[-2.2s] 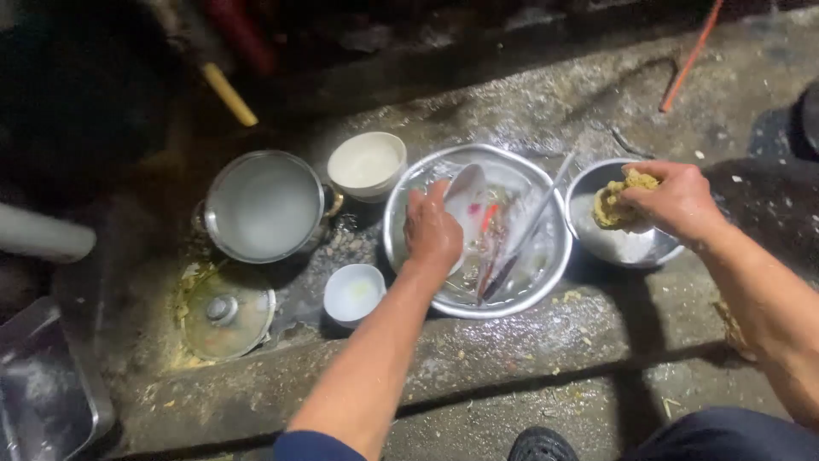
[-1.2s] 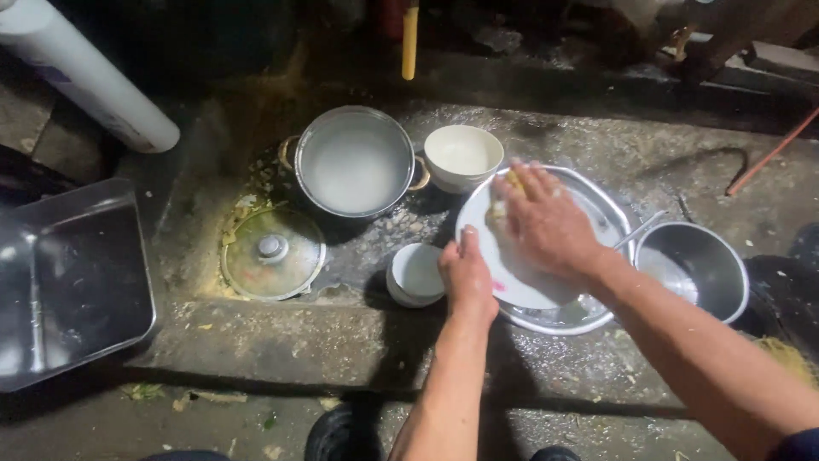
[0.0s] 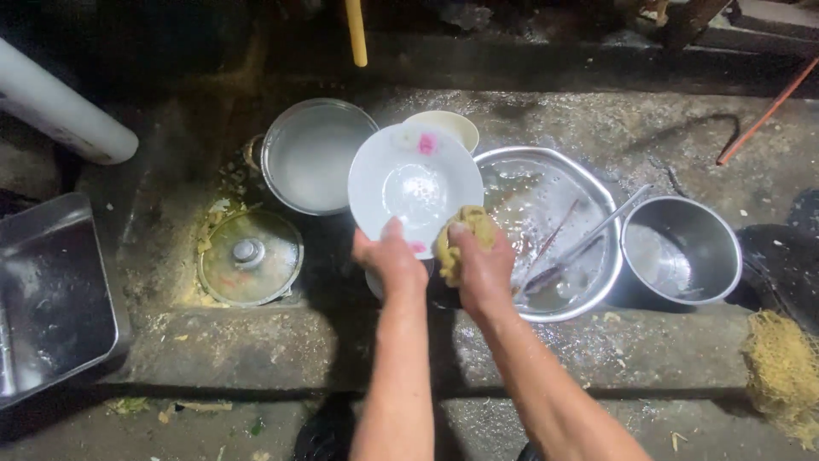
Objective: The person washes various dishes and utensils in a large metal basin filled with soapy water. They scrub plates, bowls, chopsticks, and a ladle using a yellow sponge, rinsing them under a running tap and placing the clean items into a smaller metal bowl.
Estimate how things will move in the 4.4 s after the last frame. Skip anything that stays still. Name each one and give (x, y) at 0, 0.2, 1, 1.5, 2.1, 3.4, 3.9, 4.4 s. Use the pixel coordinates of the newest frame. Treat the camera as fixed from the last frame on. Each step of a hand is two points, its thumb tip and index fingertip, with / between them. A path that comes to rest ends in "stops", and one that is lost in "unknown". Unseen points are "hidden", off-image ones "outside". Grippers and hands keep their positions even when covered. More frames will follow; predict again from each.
yellow mesh sponge: (461, 241) (470, 228) hidden hidden (519, 214) (545, 202) (586, 142) (560, 145)
white plate with pink flowers: (416, 190) (431, 208) (480, 207) (480, 205) (459, 227) (477, 202) (528, 126) (523, 118)
left hand: (395, 214)/(375, 213) (427, 238)/(406, 238) (453, 220)/(439, 220) (449, 207)/(432, 212) (432, 209)/(427, 194) (441, 214)/(421, 208) (468, 228)/(471, 225) (506, 244)/(507, 255)
right hand: (451, 228)/(463, 224) (477, 200)/(470, 201) (489, 192)/(447, 186) (489, 191)/(457, 187) (490, 218)/(502, 209) (522, 208)/(534, 210) (580, 140)/(596, 151) (555, 122)/(573, 141)

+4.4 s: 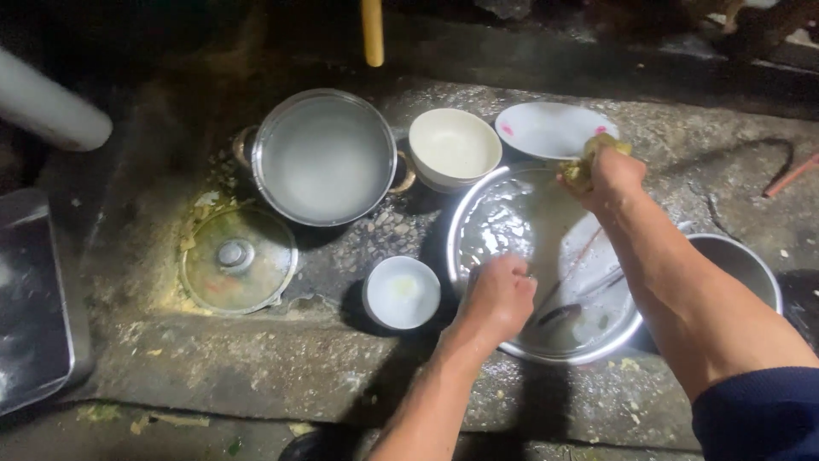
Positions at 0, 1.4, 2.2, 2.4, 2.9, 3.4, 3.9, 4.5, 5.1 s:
yellow mesh sponge: (591, 161) (663, 296) (659, 299) (654, 298) (653, 303) (664, 304) (572, 252) (519, 255) (505, 291)
white plate with pink flowers: (554, 131) (538, 128) stops
white plate with pink flowers: hidden (537, 270) (551, 274) (564, 277) (573, 284) (517, 243) (532, 281) (565, 285) (536, 278)
left hand: (521, 279)/(521, 291) (523, 233)/(515, 244) (539, 248)/(527, 236) (560, 259)/(559, 251) (598, 296)/(557, 250) (488, 245)/(510, 225) (506, 250)/(491, 239) (491, 250)/(487, 269) (484, 249)/(488, 263)
right hand: (589, 136)/(606, 158) (656, 316)/(663, 282) (653, 320)/(659, 289) (653, 319)/(662, 286) (648, 317)/(654, 293) (670, 321)/(671, 300) (574, 277)/(565, 228) (509, 306)/(490, 258) (503, 333)/(483, 280)

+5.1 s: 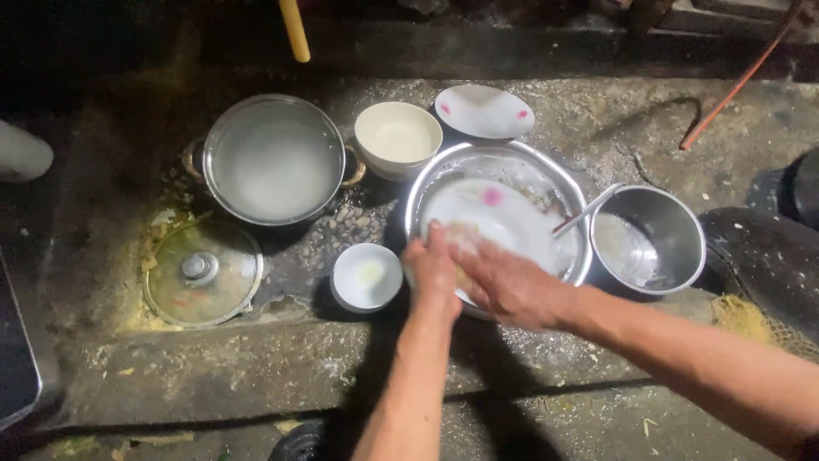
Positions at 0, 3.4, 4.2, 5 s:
yellow mesh sponge: (461, 254) hidden (565, 259) (626, 255)
white plate with pink flowers: (489, 241) (481, 183) (521, 170) (487, 107)
left hand: (438, 220)/(445, 235) (457, 202)/(438, 214) (488, 167)/(450, 182) (457, 125)/(442, 133)
right hand: (464, 291)/(441, 247) (535, 220)/(520, 206) (580, 166)/(536, 171) (616, 267)/(631, 270)

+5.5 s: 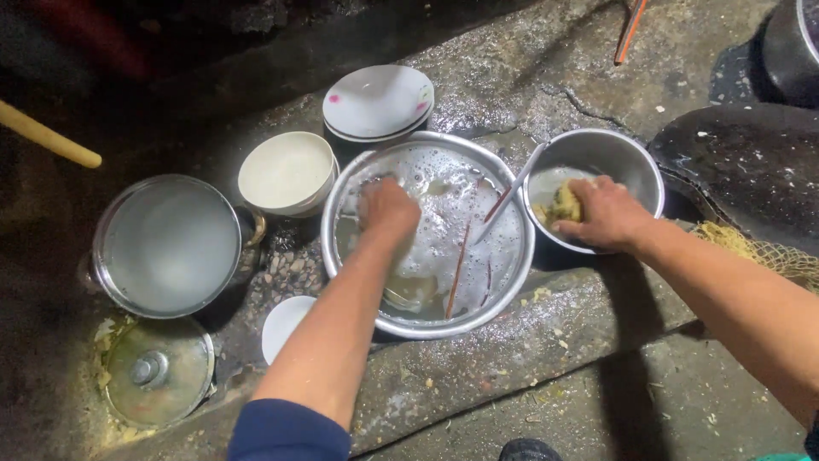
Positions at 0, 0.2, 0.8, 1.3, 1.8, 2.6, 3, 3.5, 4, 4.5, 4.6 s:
yellow mesh sponge: (563, 206) (556, 215) (552, 214) (552, 213) (562, 215) (390, 251) (356, 249) (369, 225) (369, 224) (352, 248) (357, 213)
white plate with pink flowers: hidden hidden hidden (430, 214) (463, 235) (395, 236) (417, 236) (460, 258) (368, 240) (388, 254) (397, 274)
left hand: (410, 200)/(400, 193) (414, 234)/(398, 209) (418, 228)/(413, 223) (393, 218)/(397, 195) (426, 240)/(431, 227) (321, 236)/(340, 237) (324, 236)/(363, 244) (367, 237)/(403, 249) (307, 238)/(340, 243) (331, 241)/(341, 244) (350, 260)/(348, 255)
right hand: (557, 231)/(570, 192) (550, 233)/(551, 203) (549, 232)/(553, 199) (550, 230)/(553, 202) (558, 231)/(555, 215) (387, 274)/(375, 251) (359, 309)/(333, 269) (377, 280)/(347, 239) (377, 287)/(350, 242) (362, 296)/(340, 254) (368, 264)/(336, 222)

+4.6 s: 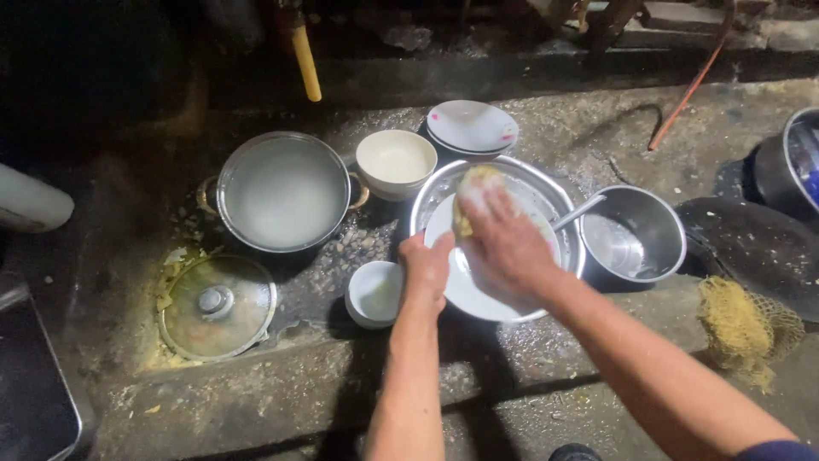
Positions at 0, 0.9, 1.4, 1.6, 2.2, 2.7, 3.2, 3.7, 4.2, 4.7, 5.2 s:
yellow mesh sponge: (476, 196) (530, 234) (534, 221) (533, 226) (529, 240) (525, 255) (505, 281) (473, 280) (494, 257) (517, 270) (540, 283)
white plate with pink flowers: (491, 254) (462, 225) (478, 264) (496, 260) (501, 256) (461, 215) (460, 216) (463, 201) (485, 165) (475, 120) (484, 121)
left hand: (460, 232)/(447, 233) (439, 223)/(411, 217) (458, 272)/(442, 260) (478, 259)/(464, 256) (494, 242)/(475, 235) (434, 216)/(417, 224) (439, 206)/(424, 208) (442, 200)/(429, 203) (464, 168)/(435, 175) (457, 126)/(438, 138) (496, 154)/(480, 168)
right hand: (469, 240)/(459, 199) (507, 226)/(512, 221) (532, 212)/(510, 219) (513, 211)/(486, 212) (508, 218)/(481, 203) (516, 219)/(506, 219) (477, 241)/(487, 253) (456, 229)/(494, 245) (497, 219)/(491, 234) (516, 250)/(505, 275) (531, 268)/(520, 297)

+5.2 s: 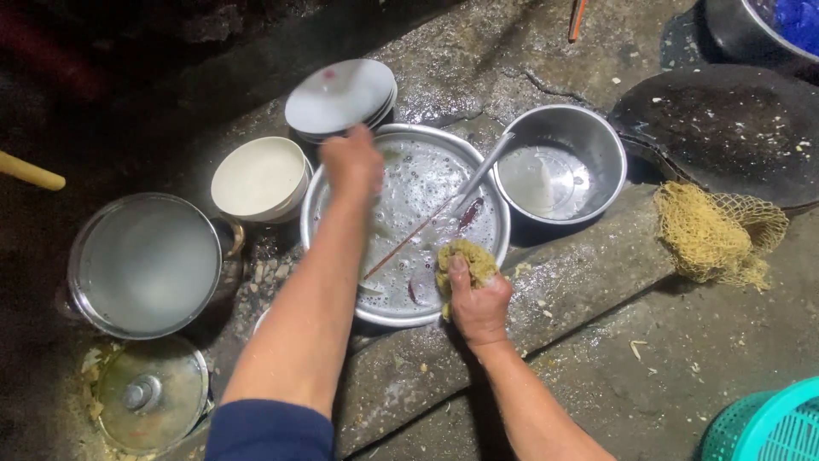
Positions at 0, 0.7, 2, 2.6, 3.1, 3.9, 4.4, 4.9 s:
yellow mesh sponge: (466, 268) (486, 256) (492, 234) (529, 237) (515, 239) (477, 239) (463, 225) (469, 230)
bunch of brown chopsticks with a red utensil: (403, 245) (447, 226) (394, 224) (409, 214) (442, 231) (404, 229) (382, 234) (391, 266)
long metal ladle: (476, 182) (448, 215) (384, 225) stops
left hand: (367, 134)/(364, 152) (450, 252)/(435, 248) (408, 242)/(402, 223) (415, 254)/(414, 246) (471, 253)/(465, 242) (438, 244)/(428, 239) (421, 251)/(422, 252) (416, 267)/(428, 276)
right hand: (448, 256)/(450, 288) (492, 249)/(485, 269) (464, 232)/(478, 231) (520, 220)/(529, 222) (498, 233)/(509, 238) (460, 258)/(472, 241) (436, 220)/(454, 216) (454, 209)/(461, 200)

